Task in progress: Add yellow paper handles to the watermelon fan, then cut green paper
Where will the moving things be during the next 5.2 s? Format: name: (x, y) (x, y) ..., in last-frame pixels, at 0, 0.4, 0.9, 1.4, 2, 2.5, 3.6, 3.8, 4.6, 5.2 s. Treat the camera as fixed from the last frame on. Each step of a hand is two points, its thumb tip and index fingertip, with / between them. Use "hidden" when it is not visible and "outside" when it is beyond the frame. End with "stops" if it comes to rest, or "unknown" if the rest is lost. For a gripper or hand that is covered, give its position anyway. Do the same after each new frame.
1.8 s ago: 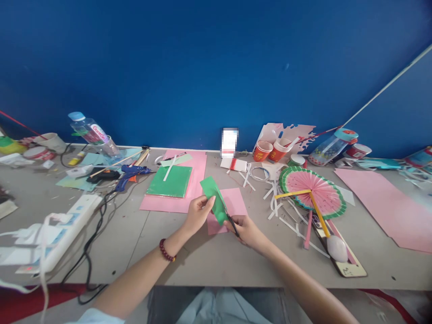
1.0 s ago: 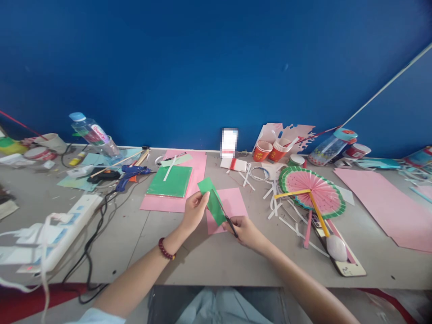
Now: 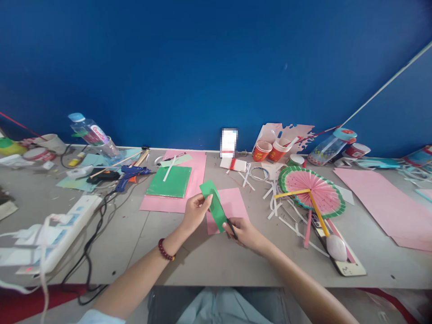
black-handled scissors: (226, 218) (226, 215) (226, 215) (226, 215) (227, 215) (227, 214) (228, 212) (234, 207) (240, 204) (222, 229)
thin green paper offcut: hidden hidden hidden hidden hidden (228, 200) (230, 208) (228, 208) (225, 224) (221, 222)
left hand: (213, 196)/(210, 206) (216, 199)/(212, 209) (217, 202)/(215, 210) (216, 201)/(215, 210) (216, 202)/(215, 211) (221, 206)/(214, 216) (220, 205)/(214, 215) (218, 201)/(216, 209) (213, 200)/(209, 209) (205, 190)/(201, 199)
right hand: (221, 224)/(230, 235) (221, 222)/(229, 233) (222, 221)/(229, 233) (222, 221)/(229, 232) (222, 223)/(230, 232) (223, 222)/(231, 231) (224, 219)/(231, 229) (227, 215)/(231, 221) (235, 209)/(241, 202) (235, 233)/(228, 224)

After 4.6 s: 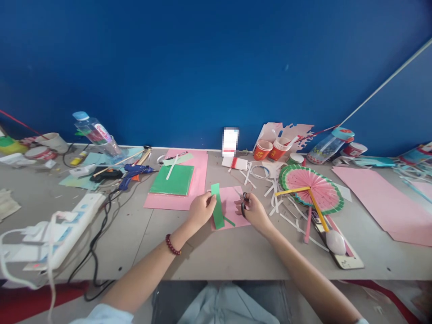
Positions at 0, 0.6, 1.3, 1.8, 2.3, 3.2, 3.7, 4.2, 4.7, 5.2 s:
wide green paper strip: (217, 206) (211, 197) (203, 190) (201, 189) (207, 192) (212, 192) (214, 195) (217, 191) (211, 189) (209, 184)
black-handled scissors: (242, 202) (225, 225) (227, 223) (228, 218) (250, 164) (252, 167) (235, 194) (241, 194) (233, 202) (231, 203)
thin green paper offcut: (229, 221) (225, 218) (217, 213) (223, 213) (226, 200) (232, 178) stops
left hand: (216, 197)/(212, 206) (208, 187)/(204, 197) (197, 182)/(196, 189) (195, 181)/(195, 187) (204, 184)/(201, 194) (210, 185)/(207, 195) (211, 186)/(210, 194) (220, 194)/(217, 199) (215, 191)/(211, 187) (212, 187)/(206, 188)
right hand: (237, 206)/(243, 200) (238, 229)/(231, 221) (239, 228)/(234, 220) (243, 222)/(237, 214) (250, 170)/(254, 165) (253, 173)/(255, 166) (226, 207)/(227, 207) (226, 205)/(229, 209) (226, 209)/(231, 219) (226, 210)/(233, 221)

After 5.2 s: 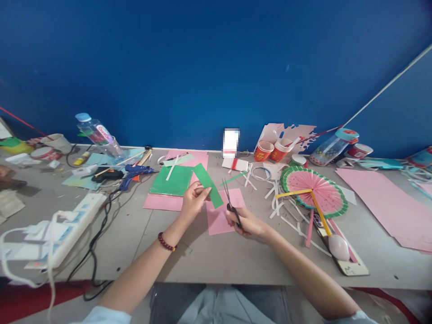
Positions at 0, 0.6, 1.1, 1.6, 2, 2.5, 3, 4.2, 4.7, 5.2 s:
wide green paper strip: (208, 185) (209, 188) (228, 196) (224, 198) (226, 202) (218, 210) (217, 200) (205, 182) (207, 184) (208, 185)
black-handled scissors: (230, 205) (233, 201) (246, 191) (254, 193) (254, 195) (254, 195) (247, 204) (227, 214) (225, 217) (224, 217)
left hand: (211, 188)/(205, 190) (212, 190)/(205, 193) (214, 199)/(222, 197) (213, 198)/(220, 196) (213, 202)/(220, 193) (222, 206)/(221, 207) (215, 192)/(211, 192) (207, 187)/(198, 177) (209, 188)/(200, 180) (210, 189)/(201, 180)
right hand: (225, 212)/(232, 223) (226, 212)/(234, 217) (240, 195)/(235, 205) (240, 196)/(238, 205) (235, 203)/(238, 207) (235, 201)/(238, 211) (226, 211)/(229, 215) (220, 232)/(235, 234) (220, 237)/(235, 237) (219, 236)/(234, 236)

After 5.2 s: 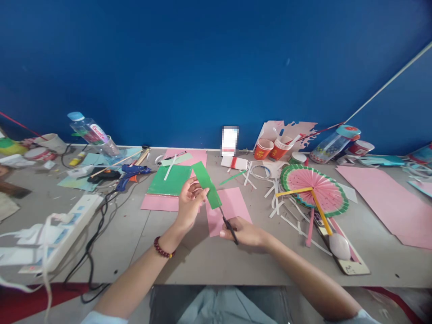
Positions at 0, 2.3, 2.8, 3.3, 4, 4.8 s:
left hand: (208, 189)/(199, 180) (206, 188)/(198, 179) (206, 188)/(198, 181) (210, 191)/(208, 192) stops

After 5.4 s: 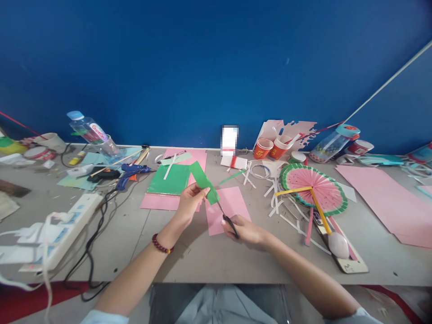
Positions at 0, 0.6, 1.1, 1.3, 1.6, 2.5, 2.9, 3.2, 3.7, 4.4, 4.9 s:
wide green paper strip: (204, 183) (206, 185) (206, 186) (206, 186) (206, 184) (205, 183) (206, 185) (206, 186) (207, 185) (212, 191) (212, 191)
left hand: (209, 189)/(207, 191) (208, 188)/(207, 190) (207, 187)/(203, 195) (206, 187)/(202, 195) (206, 186)/(203, 194) (206, 186)/(202, 195) (206, 186)/(202, 195) (206, 186)/(202, 195) (207, 186)/(202, 196) (213, 192)/(209, 199) (214, 192)/(211, 199)

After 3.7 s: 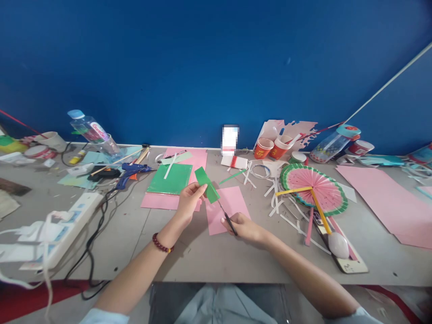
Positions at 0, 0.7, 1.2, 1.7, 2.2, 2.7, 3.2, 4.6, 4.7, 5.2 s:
wide green paper strip: (207, 184) (213, 191) (212, 191) (212, 190) (210, 190) (213, 195) stops
left hand: (207, 186)/(203, 195) (213, 191)/(209, 198) (214, 191)/(211, 198) (215, 191)/(211, 199) (210, 187)/(208, 195) (213, 191)/(211, 197) stops

